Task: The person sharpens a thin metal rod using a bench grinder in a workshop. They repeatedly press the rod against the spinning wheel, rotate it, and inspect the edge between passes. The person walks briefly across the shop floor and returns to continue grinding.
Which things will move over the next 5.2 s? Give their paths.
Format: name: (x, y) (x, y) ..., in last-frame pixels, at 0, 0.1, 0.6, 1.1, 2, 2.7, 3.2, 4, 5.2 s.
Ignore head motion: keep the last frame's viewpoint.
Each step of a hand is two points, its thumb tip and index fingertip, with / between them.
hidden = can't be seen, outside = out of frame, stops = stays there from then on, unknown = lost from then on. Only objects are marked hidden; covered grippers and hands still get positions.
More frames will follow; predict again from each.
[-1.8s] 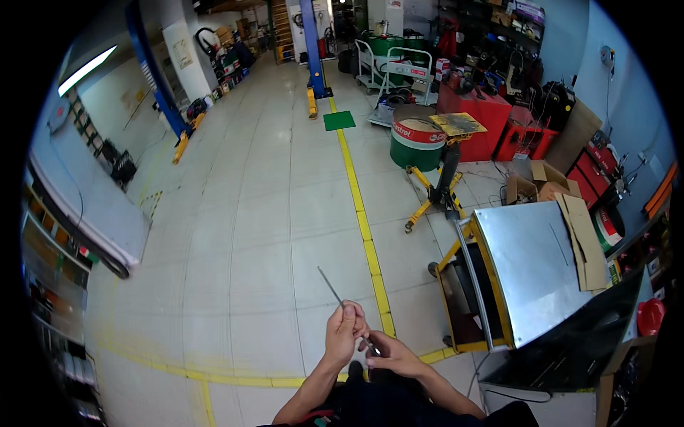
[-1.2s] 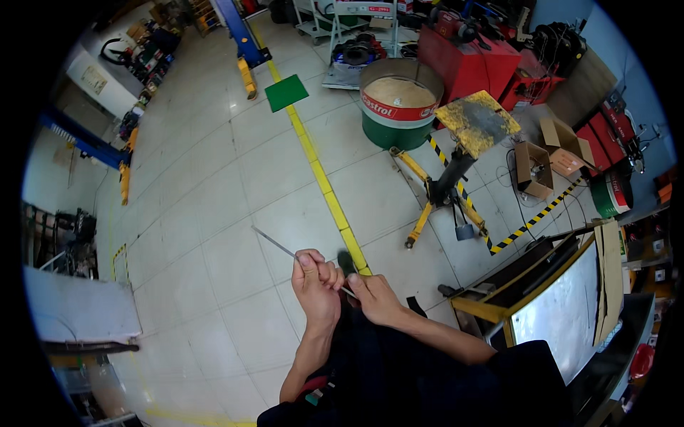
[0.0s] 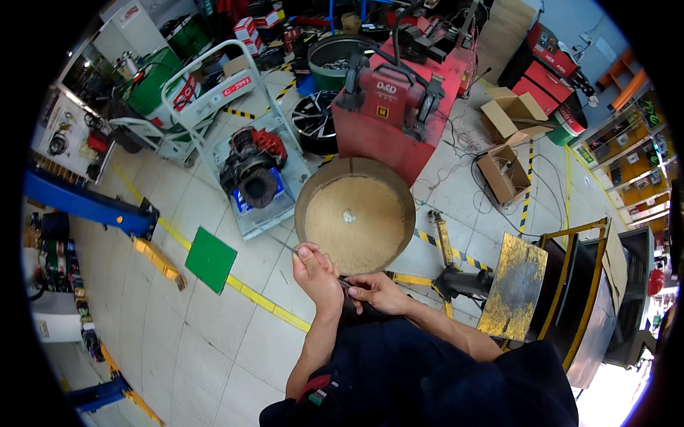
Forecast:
thin bent metal rod: (333, 278) (331, 259) (297, 252) (289, 244) (424, 161) (422, 159) (423, 157) (416, 155) (406, 155)
left hand: (300, 249)/(317, 252) (299, 219)/(315, 225) (284, 216)/(295, 225) (269, 222)/(283, 229) (426, 142)/(430, 150) (419, 141)/(428, 150) (424, 141)/(430, 151) (419, 143)/(424, 152) (414, 141)/(415, 153)
right hand: (350, 291)/(341, 291) (345, 268)/(337, 273) (387, 135)/(380, 147) (380, 125)/(369, 132) (432, 136)/(423, 136) (429, 132)/(420, 134) (427, 129)/(420, 132) (426, 131)/(419, 136) (418, 130)/(411, 136)

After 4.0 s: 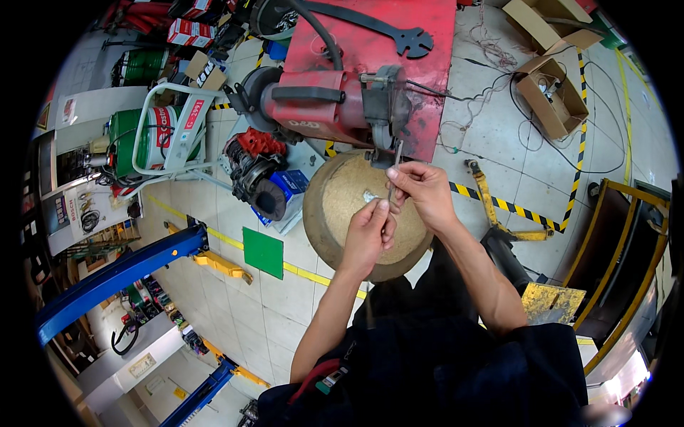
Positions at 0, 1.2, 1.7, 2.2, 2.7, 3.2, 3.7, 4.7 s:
thin bent metal rod: (381, 230) (368, 227) stops
left hand: (385, 202)/(395, 213) (375, 201)/(383, 215) (375, 200)/(380, 213) (371, 200)/(375, 215) stops
right hand: (396, 168)/(388, 174) (386, 162)/(378, 173) (386, 161)/(377, 172) (385, 160)/(378, 170) (384, 161)/(377, 172) (384, 161)/(376, 172) (384, 161)/(375, 171) (383, 171)/(370, 176)

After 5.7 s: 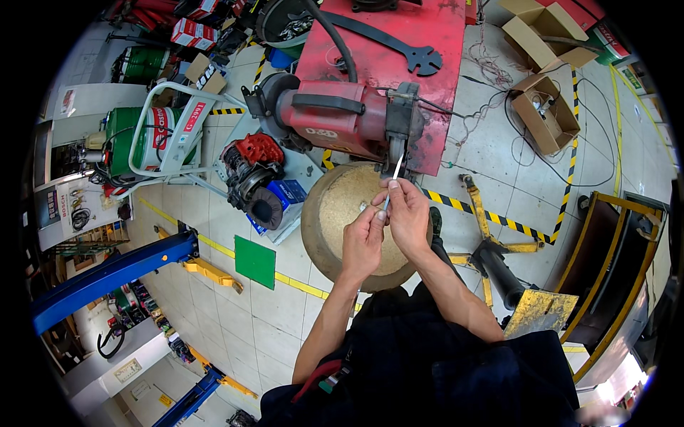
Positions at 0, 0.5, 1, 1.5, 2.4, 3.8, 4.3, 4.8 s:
thin bent metal rod: (374, 237) (373, 237) (379, 266) (375, 238) (372, 235) (370, 256) (352, 274) (346, 294)
left hand: (383, 210)/(387, 223) (382, 215)/(386, 224) (392, 237)/(394, 243) (382, 214)/(389, 227) (381, 210)/(388, 224) (378, 232)/(383, 244) (368, 251)/(368, 245) (366, 265)/(359, 253)
right hand: (393, 182)/(381, 185) (394, 184)/(380, 187) (405, 206)/(391, 207) (392, 185)/(380, 189) (391, 184)/(379, 186) (391, 202)/(379, 204) (389, 223)/(377, 217) (382, 236)/(364, 221)

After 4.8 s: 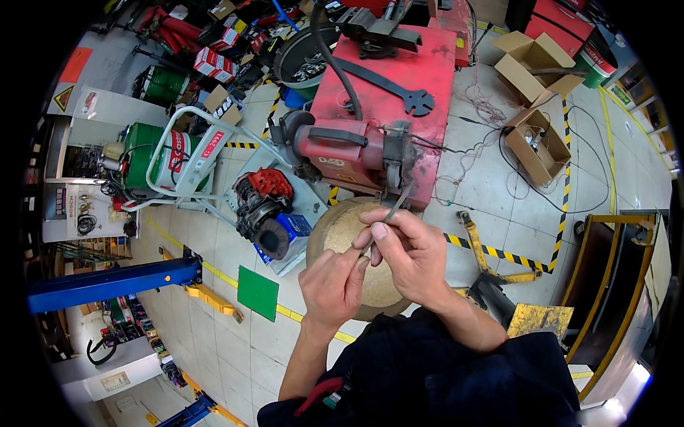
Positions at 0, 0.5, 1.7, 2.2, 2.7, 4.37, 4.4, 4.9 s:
thin bent metal rod: (347, 278) (380, 263) (382, 260) (382, 262) (383, 261) (385, 259) stops
left hand: (364, 256)/(359, 246) (385, 243)/(390, 251) (387, 233)/(386, 240) (386, 234)/(385, 241) (388, 234)/(386, 241) (390, 235)/(389, 242) (389, 236)/(388, 244) (339, 238)/(361, 246)
right hand: (377, 227)/(363, 216) (395, 213)/(381, 220) (393, 205)/(383, 215) (392, 207)/(382, 217) (392, 206)/(383, 215) (394, 203)/(385, 214) (394, 204)/(384, 215) (401, 208)/(392, 216)

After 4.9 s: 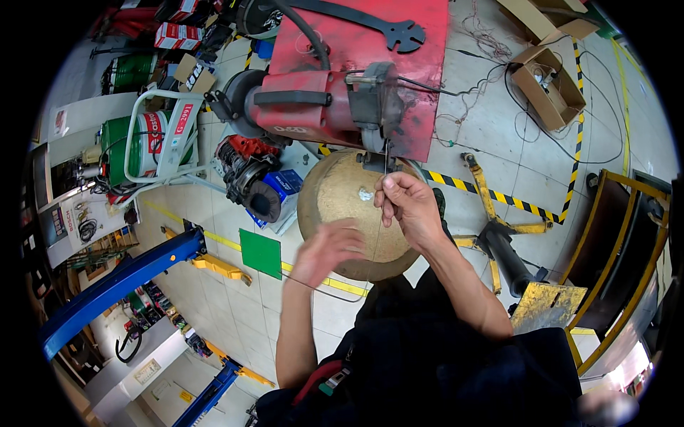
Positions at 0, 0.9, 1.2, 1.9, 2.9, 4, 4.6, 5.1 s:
thin bent metal rod: (375, 248) (351, 241) (352, 241) (360, 244) (363, 249) (366, 241) (368, 243) (355, 238)
left hand: (315, 220)/(344, 224) (357, 234)/(355, 219) (358, 236)/(354, 220) (364, 243)/(359, 227) (368, 245)/(365, 232) (369, 227)/(379, 232) (372, 221)/(382, 236) (353, 222)/(359, 237)
right hand: (387, 179)/(376, 189) (371, 175)/(363, 185) (370, 175)/(363, 187) (371, 179)/(365, 191) (377, 183)/(367, 195) (376, 179)/(373, 186) (385, 174)/(381, 180) (372, 176)/(367, 182)

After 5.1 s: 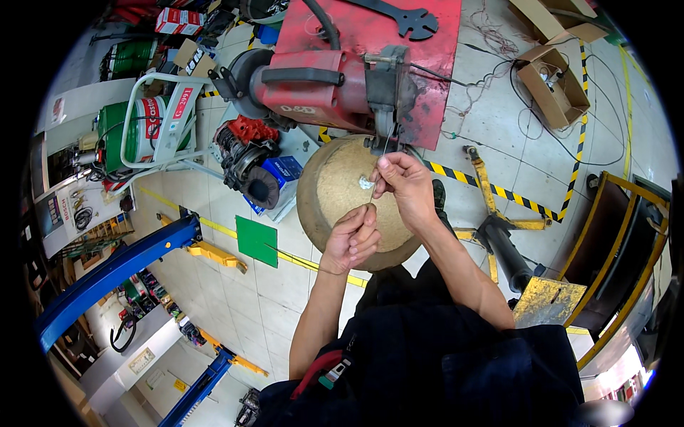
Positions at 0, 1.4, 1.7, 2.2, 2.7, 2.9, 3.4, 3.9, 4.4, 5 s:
thin bent metal rod: (362, 222) (368, 245) (360, 287) (365, 284) (364, 233) (373, 249) (367, 266) (367, 223) stops
left hand: (360, 206)/(366, 222) (362, 228)/(372, 249) (375, 272)/(383, 285) (377, 272)/(389, 279) (370, 223)/(370, 201) (378, 238)/(371, 218) (376, 250)/(366, 232) (374, 220)/(373, 205) stops
right hand: (383, 159)/(377, 165) (385, 180)/(378, 187) (415, 214)/(398, 217) (417, 217)/(399, 216) (404, 164)/(388, 177) (414, 192)/(395, 205) (417, 213)/(400, 227) (387, 162)/(378, 175) (382, 157)/(374, 172) (381, 160)/(373, 176)

